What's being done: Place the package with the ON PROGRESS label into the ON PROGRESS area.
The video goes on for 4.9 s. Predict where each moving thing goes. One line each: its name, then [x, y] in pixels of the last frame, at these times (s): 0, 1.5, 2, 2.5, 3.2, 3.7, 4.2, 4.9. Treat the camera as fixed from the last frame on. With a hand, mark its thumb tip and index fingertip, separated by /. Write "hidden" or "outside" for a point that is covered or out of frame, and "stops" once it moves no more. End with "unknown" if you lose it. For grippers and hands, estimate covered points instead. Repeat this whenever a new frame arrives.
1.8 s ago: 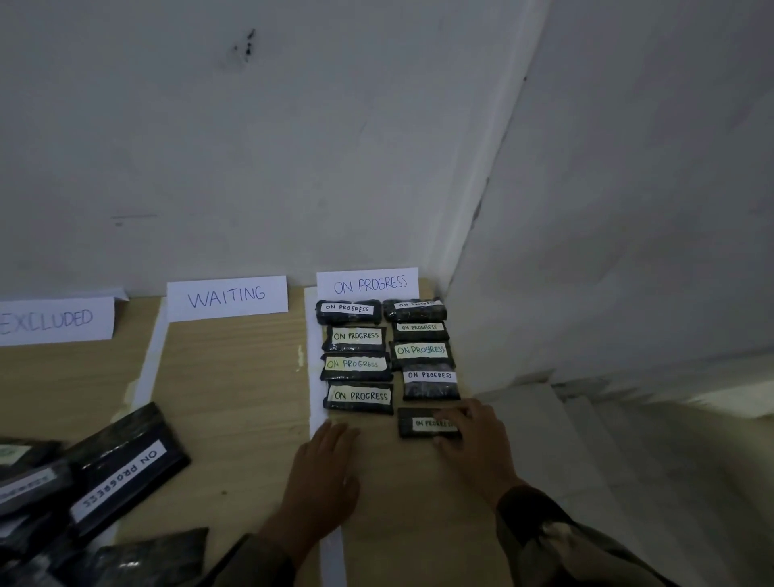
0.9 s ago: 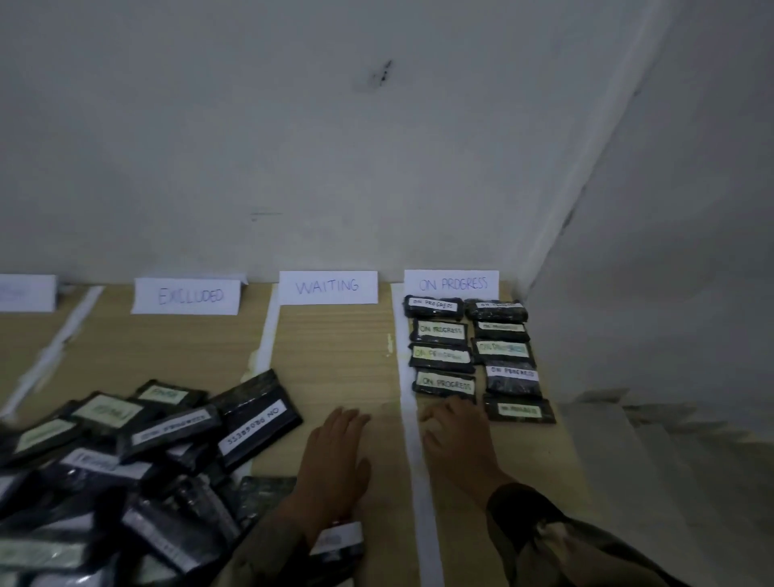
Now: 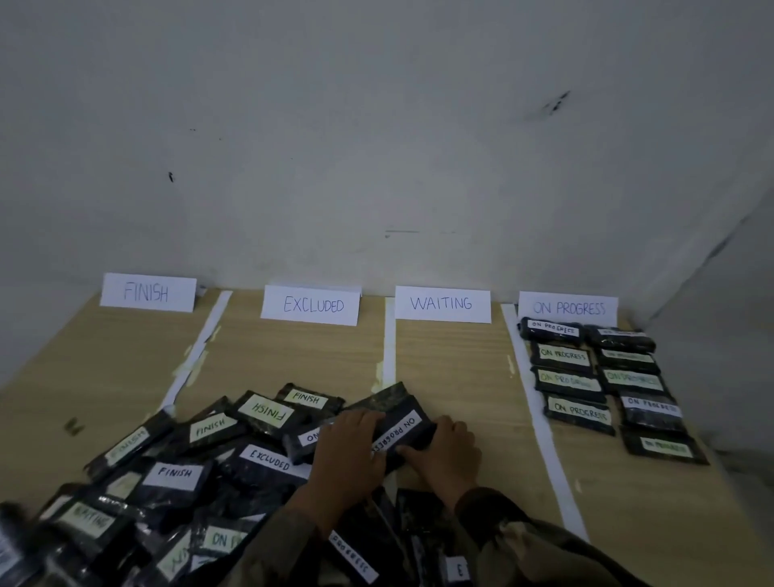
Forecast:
wide black ON PROGRESS package, white label: [394, 433] [567, 462] [586, 450] [590, 448] [596, 450] stops
black ON PROGRESS package, large yellowish label: hidden hidden hidden hidden outside outside outside [575, 528]
black EXCLUDED package, wide white label: [453, 569] [453, 569] [453, 569] [453, 569] [469, 551] [481, 552] [497, 548] [482, 563]
left hand: [385, 441]/[382, 407] [516, 448]/[503, 406] [527, 461]/[514, 419] [513, 467]/[500, 425] [463, 504]/[471, 484] [460, 559]/[469, 537] [543, 570]/[548, 539] [535, 497]/[532, 495]
right hand: [398, 444]/[432, 429] [576, 484]/[573, 437] [594, 467]/[590, 422] [601, 485]/[588, 440] outside/[489, 507] outside/[543, 538] outside/[572, 515] [563, 552]/[573, 497]

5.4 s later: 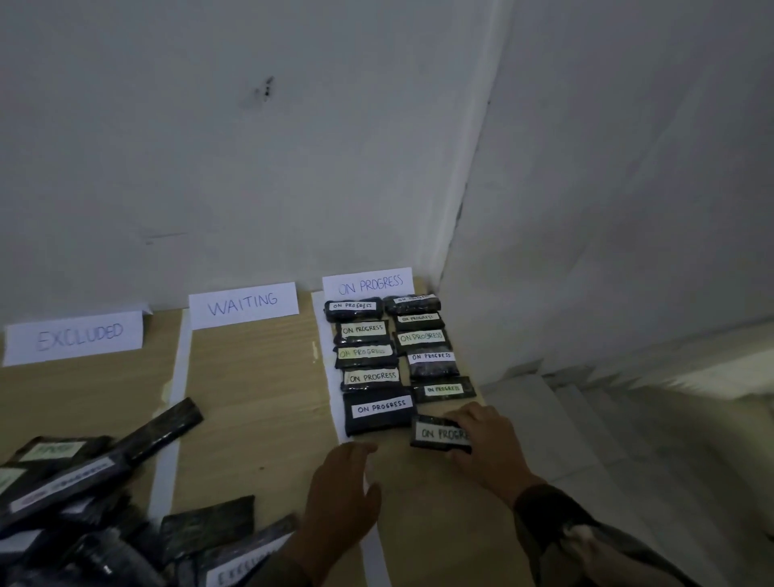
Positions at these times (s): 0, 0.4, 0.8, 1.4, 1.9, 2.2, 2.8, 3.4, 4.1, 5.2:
black ON PROGRESS package, large yellowish label: [444, 433] [457, 417] [455, 416] [460, 413] stops
black ON PROGRESS package, white label: outside outside outside outside outside [103, 572] [118, 540] [355, 470] [391, 449] [394, 449]
left hand: [382, 477]/[380, 441] [398, 529]/[401, 469] [399, 489]/[399, 440] [217, 531]/[230, 473] [34, 568]/[57, 529] [50, 571]/[65, 536] [83, 517]/[77, 518] [281, 467]/[282, 427] [335, 476]/[333, 437] [62, 528]/[70, 488]
right hand: [446, 461]/[447, 425] [461, 428]/[459, 405] [459, 430]/[456, 411] [271, 487]/[265, 474] outside/[105, 576] [106, 557]/[104, 547] outside/[119, 501] [346, 500]/[360, 445] [398, 477]/[399, 448] [112, 519]/[126, 484]

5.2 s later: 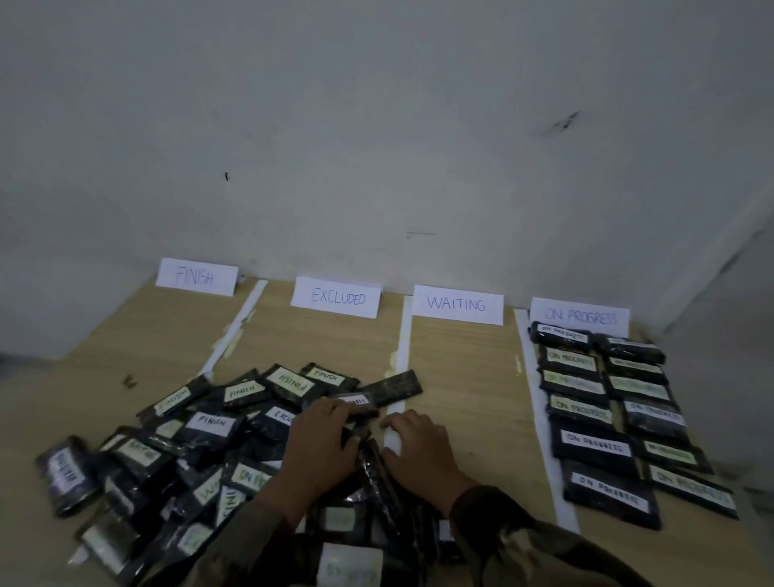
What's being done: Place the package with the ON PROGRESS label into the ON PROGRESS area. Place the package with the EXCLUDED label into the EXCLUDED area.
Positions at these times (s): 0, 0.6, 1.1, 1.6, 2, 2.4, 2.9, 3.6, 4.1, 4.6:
glossy black ON PROGRESS package, white label: [351, 403] [345, 404] [363, 404] [472, 448] [623, 514] [725, 550] [709, 519] [722, 521] stops
left hand: [358, 435]/[355, 408] [330, 405]/[330, 382] [338, 410]/[345, 373] [436, 447]/[446, 390] [536, 536]/[549, 470] [627, 542]/[631, 485] [618, 534]/[619, 481] [543, 500]/[537, 447] [403, 476]/[419, 449] [354, 464]/[380, 435]
right hand: [382, 444]/[383, 421] [349, 403]/[356, 399] [354, 420]/[366, 382] [480, 469]/[487, 427] [644, 555]/[643, 502] [754, 578]/[750, 526] [743, 541]/[730, 490] [637, 503]/[624, 471] [457, 535]/[457, 498] [379, 523]/[403, 498]

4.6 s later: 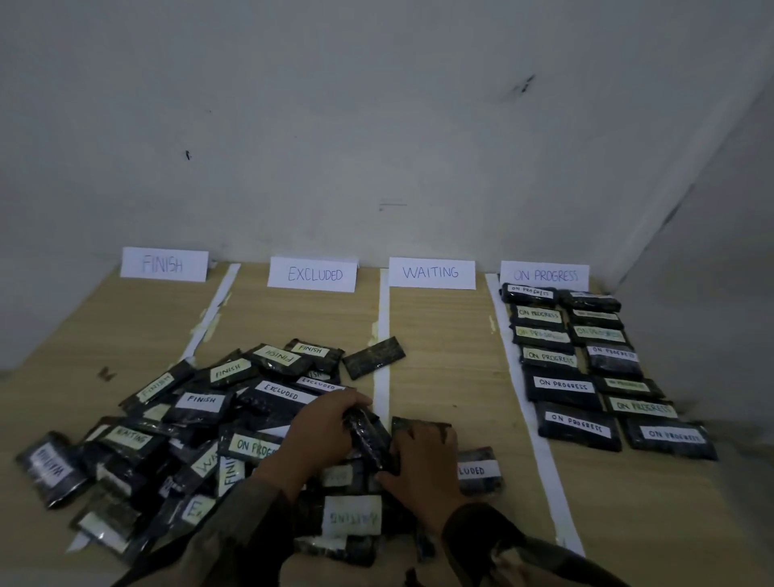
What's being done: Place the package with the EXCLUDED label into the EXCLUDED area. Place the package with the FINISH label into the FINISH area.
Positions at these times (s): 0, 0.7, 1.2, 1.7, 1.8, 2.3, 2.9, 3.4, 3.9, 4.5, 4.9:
slim black EXCLUDED package: [371, 439] [383, 423] [373, 411] [353, 367] [353, 357] [346, 311] [343, 295] stops
black FINISH package, narrow yellow label: [314, 352] [314, 352] [314, 352] [314, 352] [314, 352] [314, 352] [313, 351] [311, 350] [309, 333] [230, 320] [180, 304]
left hand: [348, 423]/[370, 394] [370, 422]/[365, 412] [355, 385]/[341, 413] [317, 352]/[320, 335] [307, 349]/[308, 329] [305, 337]/[308, 321] [301, 322]/[306, 320] [293, 325]/[294, 315] [292, 326]/[293, 316] [179, 323]/[183, 307] [132, 364]/[132, 333]
right hand: [376, 473]/[396, 450] [410, 393]/[403, 416] [382, 425]/[388, 388] [362, 379]/[367, 351] [359, 367]/[366, 342] [352, 317]/[359, 301] [351, 300]/[356, 286] [312, 339]/[328, 337] [310, 335]/[314, 316] [233, 335]/[238, 299] [175, 320]/[190, 288]

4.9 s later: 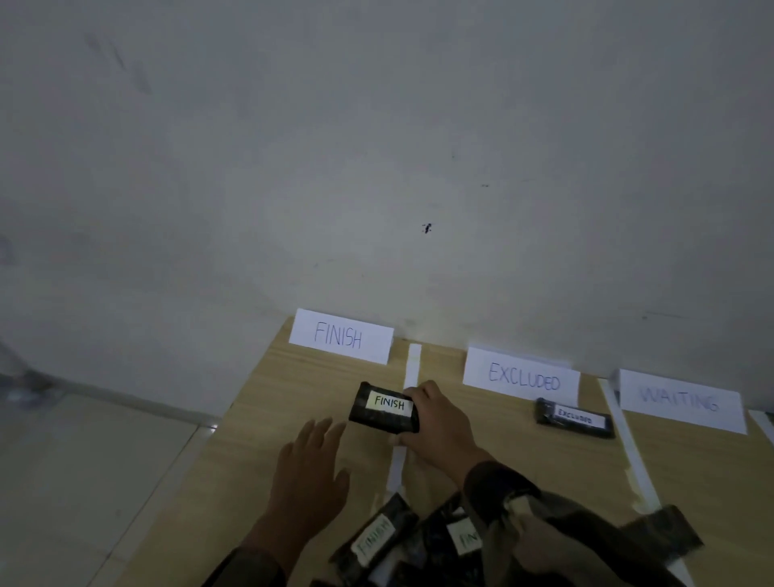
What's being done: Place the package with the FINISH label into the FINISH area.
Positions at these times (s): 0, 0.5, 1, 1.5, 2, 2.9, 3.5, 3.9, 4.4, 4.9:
black FINISH package, narrow yellow label: [386, 408] [360, 376] [367, 373] stops
black FINISH package, pale label: [467, 536] [467, 536] [467, 536] [474, 530] [473, 510] [318, 383] [307, 360] stops
left hand: [345, 499]/[339, 447] [322, 441]/[316, 400] [338, 462]/[336, 428] [439, 508]/[437, 475] [449, 502]/[450, 492] [288, 464]/[278, 420] [280, 470]/[273, 427] [341, 442]/[336, 403] [450, 490]/[452, 451] [497, 520]/[494, 488]
right hand: [391, 437]/[402, 391] [363, 393]/[373, 367] [385, 390]/[390, 370] [491, 555]/[479, 497] [486, 531]/[476, 477] [324, 407]/[345, 385] [310, 369]/[326, 353] [377, 388]/[387, 384] [502, 489]/[490, 466] [560, 550]/[529, 485]

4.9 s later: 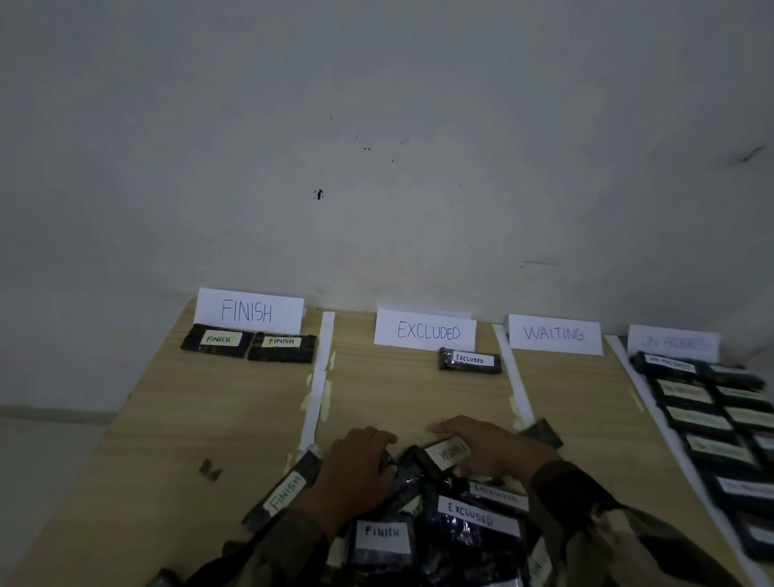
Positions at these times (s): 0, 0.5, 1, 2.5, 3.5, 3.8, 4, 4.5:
black FINISH package, wide pale label: [445, 455] [441, 455] [424, 409] [262, 373] stops
slim black FINISH package: [283, 494] [283, 494] [283, 494] [283, 494] [284, 490] [266, 472] [241, 453] [195, 388]
left hand: [397, 456]/[396, 430] [427, 446]/[410, 417] [425, 431]/[420, 423] [222, 473]/[227, 433] [264, 503]/[274, 488] [247, 477]/[248, 455] [220, 451]/[220, 421] [157, 486]/[151, 441]
right hand: [453, 471]/[430, 424] [452, 462]/[428, 423] [435, 413]/[432, 393] [280, 394]/[284, 362] [298, 490]/[297, 464] [289, 475]/[277, 448] [267, 456]/[256, 427] [210, 403]/[222, 367]

